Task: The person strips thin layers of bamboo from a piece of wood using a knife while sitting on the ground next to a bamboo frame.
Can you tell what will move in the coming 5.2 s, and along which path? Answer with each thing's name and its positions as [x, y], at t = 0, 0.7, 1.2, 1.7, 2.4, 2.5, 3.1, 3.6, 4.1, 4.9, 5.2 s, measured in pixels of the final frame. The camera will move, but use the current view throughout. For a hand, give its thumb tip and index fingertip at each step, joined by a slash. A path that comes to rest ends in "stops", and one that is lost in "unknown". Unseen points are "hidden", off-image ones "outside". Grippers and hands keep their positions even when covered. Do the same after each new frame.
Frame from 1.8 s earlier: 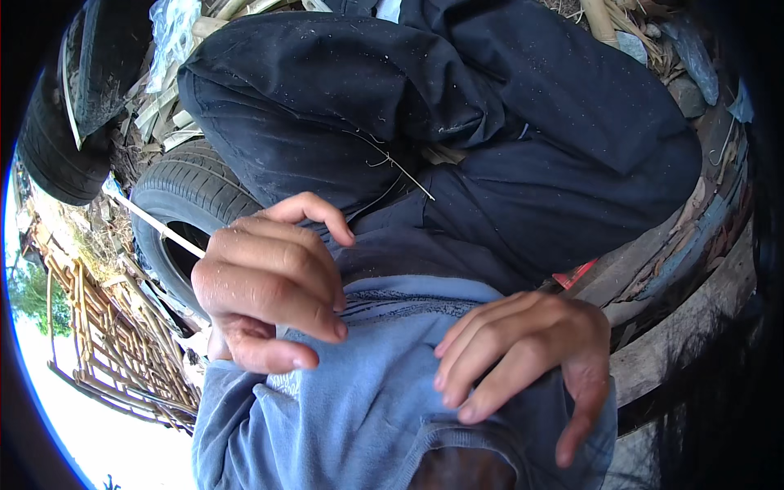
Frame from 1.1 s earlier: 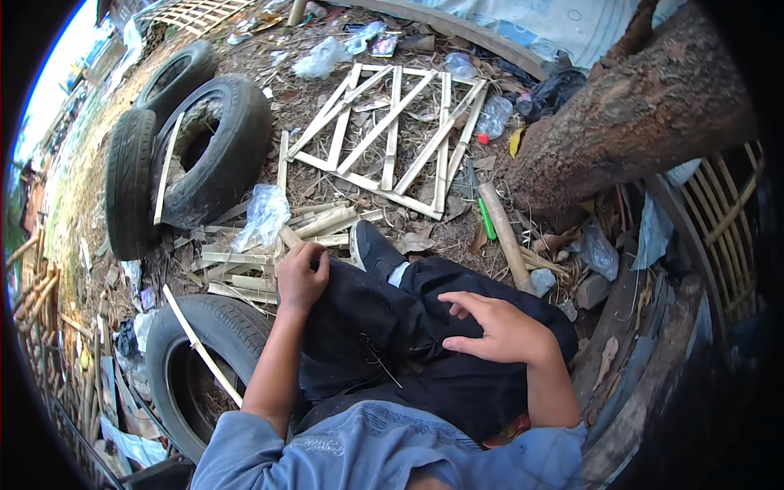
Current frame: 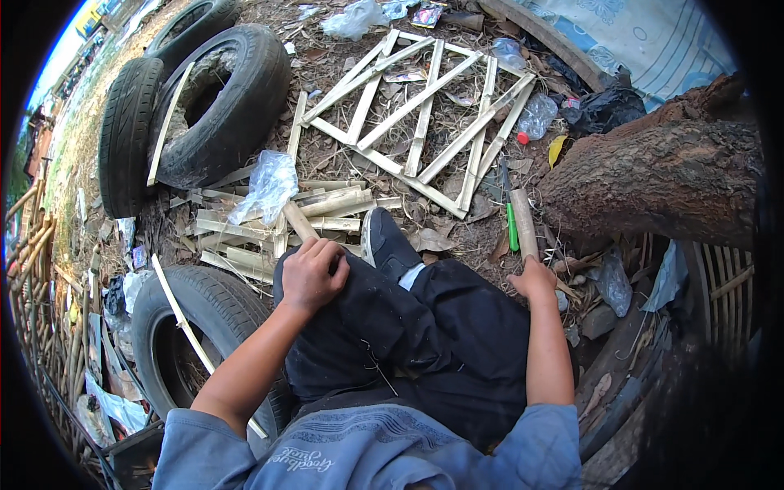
left hand: [342, 258]/[338, 257] [372, 261]/[364, 251] [458, 289]/[457, 273] [464, 298]/[465, 284] [462, 292]/[460, 276] [463, 291]/[460, 276] [453, 288]/[449, 270] [447, 287]/[446, 271] [449, 286]/[448, 268] stops
right hand: [510, 279]/[529, 265] [501, 281]/[515, 270] [470, 230]/[474, 222] [441, 201]/[442, 189] [436, 188]/[437, 184] [438, 188]/[439, 185] [430, 189]/[433, 183] [434, 189]/[434, 191] [456, 185]/[456, 185] [431, 191]/[432, 187] [440, 191]/[440, 193]

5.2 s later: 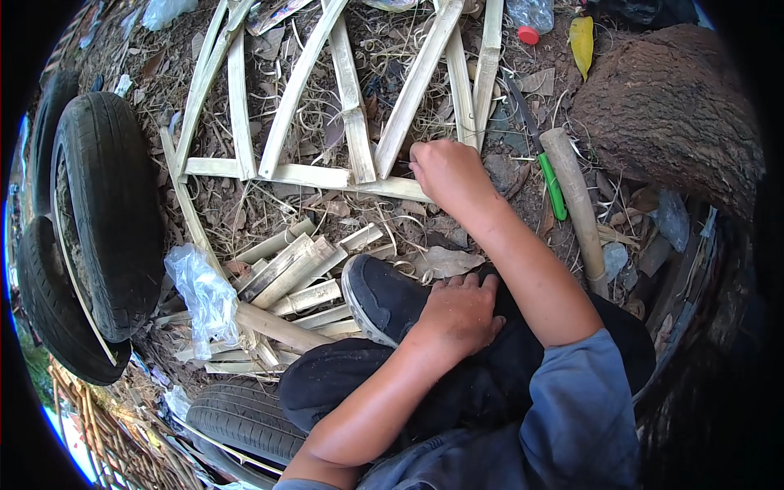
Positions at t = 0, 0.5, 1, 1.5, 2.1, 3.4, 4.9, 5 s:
small rusty nail: hidden [403, 189] [448, 248] [435, 424] [304, 334] [391, 154] hidden hidden
left hand: [498, 321]/[486, 279] [502, 316]/[489, 275] [501, 307]/[491, 269] [498, 292]/[492, 270] [496, 294]/[484, 265] [479, 301]/[473, 277] [474, 267]/[447, 230] [465, 250]/[430, 220]
right hand: [424, 167]/[424, 167] [415, 193]/[418, 188] [452, 262]/[443, 249] [416, 441]/[412, 423] [340, 338]/[319, 326] [397, 156]/[395, 154] [518, 224]/[527, 216] [486, 194]/[501, 172]

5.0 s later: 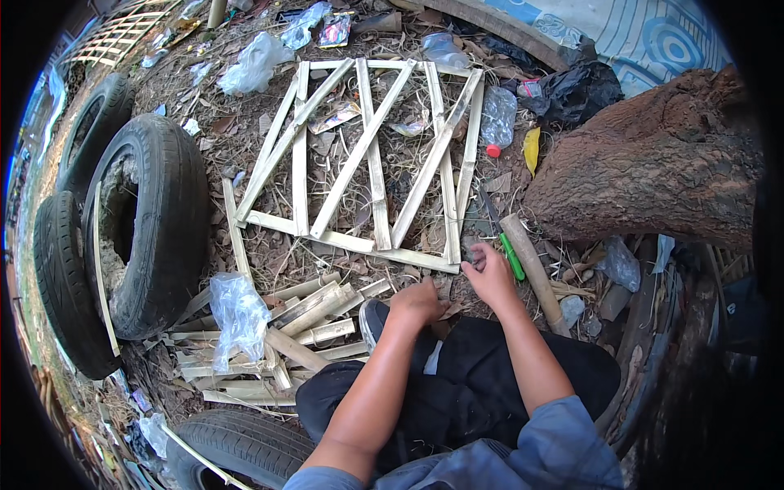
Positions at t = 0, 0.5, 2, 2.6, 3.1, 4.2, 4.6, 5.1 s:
bamboo lattice frame: [365, 157] [365, 154] [371, 202] [287, 167] [256, 204] [300, 180] [280, 224] [292, 250]
left hand: [449, 303]/[424, 285] [444, 250]/[434, 262] [474, 373]/[448, 322] [436, 439]/[407, 413] [371, 456]/[322, 423] [379, 455]/[341, 415] [380, 452]/[352, 417] [374, 440]/[329, 400]
right hand: [464, 263]/[475, 249] [458, 234]/[466, 230] [487, 362]/[478, 344] [450, 433]/[440, 406] [382, 450]/[364, 407] [385, 439]/[376, 391] stops

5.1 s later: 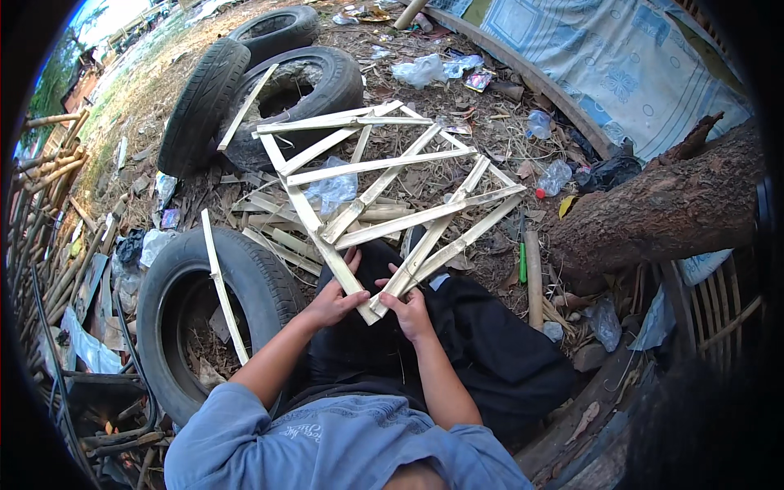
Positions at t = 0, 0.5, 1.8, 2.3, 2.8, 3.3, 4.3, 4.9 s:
bamboo lattice frame: [382, 186] [387, 177] [352, 142] [318, 186] [323, 182] [335, 189] [449, 165] [457, 146]
left hand: [369, 296]/[358, 256] [364, 295]/[365, 288] [384, 306]/[359, 262] [384, 293]/[362, 267] [389, 297]/[372, 267] [395, 311]/[375, 274] [352, 222]/[370, 210] [370, 178]/[382, 172]
right hand: [381, 295]/[391, 266] [378, 297]/[390, 266] [395, 301]/[390, 275] [394, 287]/[385, 268] [396, 284]/[387, 266] [405, 299]/[396, 277] [365, 226]/[381, 220] [382, 179]/[386, 177]

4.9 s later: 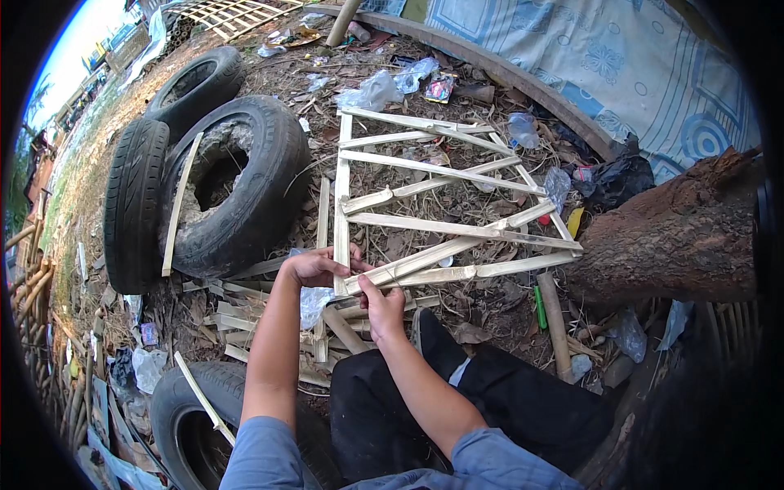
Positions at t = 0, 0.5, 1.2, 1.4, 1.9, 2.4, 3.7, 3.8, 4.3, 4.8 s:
bamboo lattice frame: [441, 198] [428, 200] [442, 204] [442, 204] [442, 204] [442, 204] [442, 204] [445, 202] [458, 186] [454, 86]
left hand: [346, 276]/[358, 260] [345, 262]/[347, 254] [365, 341]/[346, 300] [379, 364]/[366, 337] [383, 360]/[371, 342] [380, 360]/[373, 350] [398, 282]/[400, 246] [401, 282]/[401, 248] [401, 237]/[407, 211] [412, 50]/[393, 48]
right hand: [362, 276]/[365, 267] [385, 288]/[386, 285] [518, 390]/[528, 363] [527, 392]/[539, 364] [506, 411]/[515, 377] [505, 408]/[513, 378] [510, 398]/[516, 371] stops

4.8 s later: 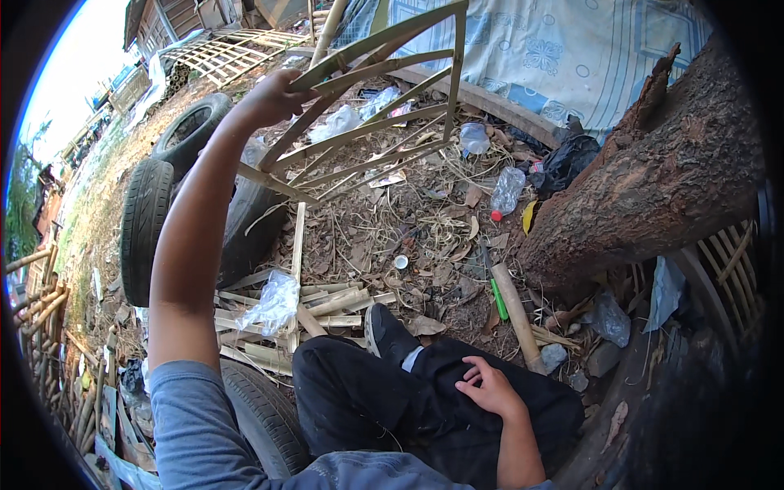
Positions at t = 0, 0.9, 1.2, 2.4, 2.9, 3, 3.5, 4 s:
bamboo lattice frame: [368, 110] [352, 140] [386, 196] [394, 210] stops
crumpled clear plastic bag: [272, 303] [272, 303] [272, 303] [272, 303] [272, 303] [272, 303] [238, 291] [226, 298]
left hand: [315, 93]/[307, 93] [338, 202]/[355, 202] [394, 241]/[408, 236] [400, 312]/[389, 295] [337, 279]/[327, 270] [314, 284]/[302, 277] [276, 310]/[269, 307] [295, 346]/[282, 336]
right hand: [457, 386]/[466, 360] [456, 384]/[465, 360] [454, 393]/[462, 367] [458, 388]/[464, 363] [468, 376]/[472, 356] [465, 376]/[469, 356] [472, 374]/[475, 354] [471, 372]/[474, 352]

